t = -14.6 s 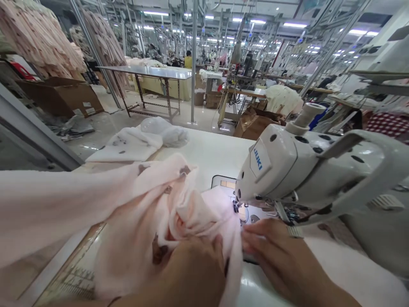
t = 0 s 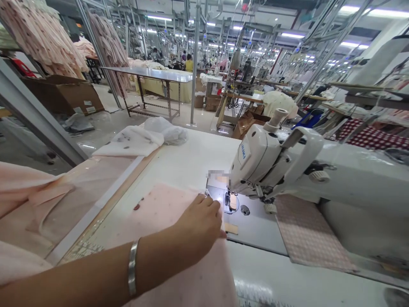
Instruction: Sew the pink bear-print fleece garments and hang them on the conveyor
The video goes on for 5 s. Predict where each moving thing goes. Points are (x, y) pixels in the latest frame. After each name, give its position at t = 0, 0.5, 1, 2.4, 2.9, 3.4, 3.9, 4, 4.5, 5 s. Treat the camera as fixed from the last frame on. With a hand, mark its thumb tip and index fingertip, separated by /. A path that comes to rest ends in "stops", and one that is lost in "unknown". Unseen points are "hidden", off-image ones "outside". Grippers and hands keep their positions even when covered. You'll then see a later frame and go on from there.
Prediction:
pink bear-print fleece garment: (179, 247) (182, 248) (179, 237) (184, 216) (179, 208) (154, 254) (167, 280) (170, 281) hidden (123, 288)
left hand: (222, 232)/(218, 220) (236, 242)/(233, 210) (262, 302)/(235, 277) (226, 269)/(223, 253) (219, 204)/(219, 201) (218, 304)/(224, 283) (217, 200)/(217, 200) (214, 202)/(210, 199) unknown

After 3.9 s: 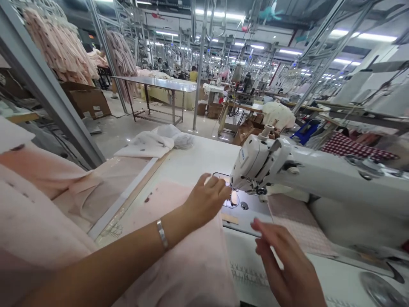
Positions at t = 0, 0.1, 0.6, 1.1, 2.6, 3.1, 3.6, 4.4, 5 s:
pink bear-print fleece garment: (182, 256) (184, 258) (194, 270) (171, 232) (171, 248) (174, 240) (174, 237) (174, 238) (176, 229)
left hand: (221, 196)/(222, 196) (219, 198)/(216, 196) (230, 238)/(220, 235) (205, 133)/(203, 130) (207, 214)/(205, 219) (207, 218)/(198, 203) (211, 206)/(205, 202) (212, 206)/(207, 209) (217, 220)/(219, 219)
right hand: (264, 250)/(251, 227) (262, 237)/(251, 216) (274, 231)/(272, 233) (235, 286)/(250, 236) unknown

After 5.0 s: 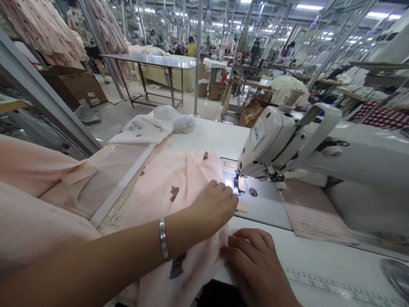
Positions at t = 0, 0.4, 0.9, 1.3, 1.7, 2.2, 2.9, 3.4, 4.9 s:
pink bear-print fleece garment: (179, 217) (183, 206) (192, 193) (193, 192) (194, 182) (189, 193) (161, 194) (170, 194) hidden
left hand: (223, 207)/(225, 206) (232, 213)/(235, 195) (237, 205)/(239, 188) (234, 206)/(235, 201) (233, 178)/(231, 176) unknown
right hand: (233, 253)/(223, 255) (242, 227)/(234, 233) (248, 218)/(238, 222) (248, 221)/(238, 221) (244, 196)/(238, 192) (157, 211)/(151, 181) (238, 234)/(229, 224) (244, 214)/(241, 211) unknown

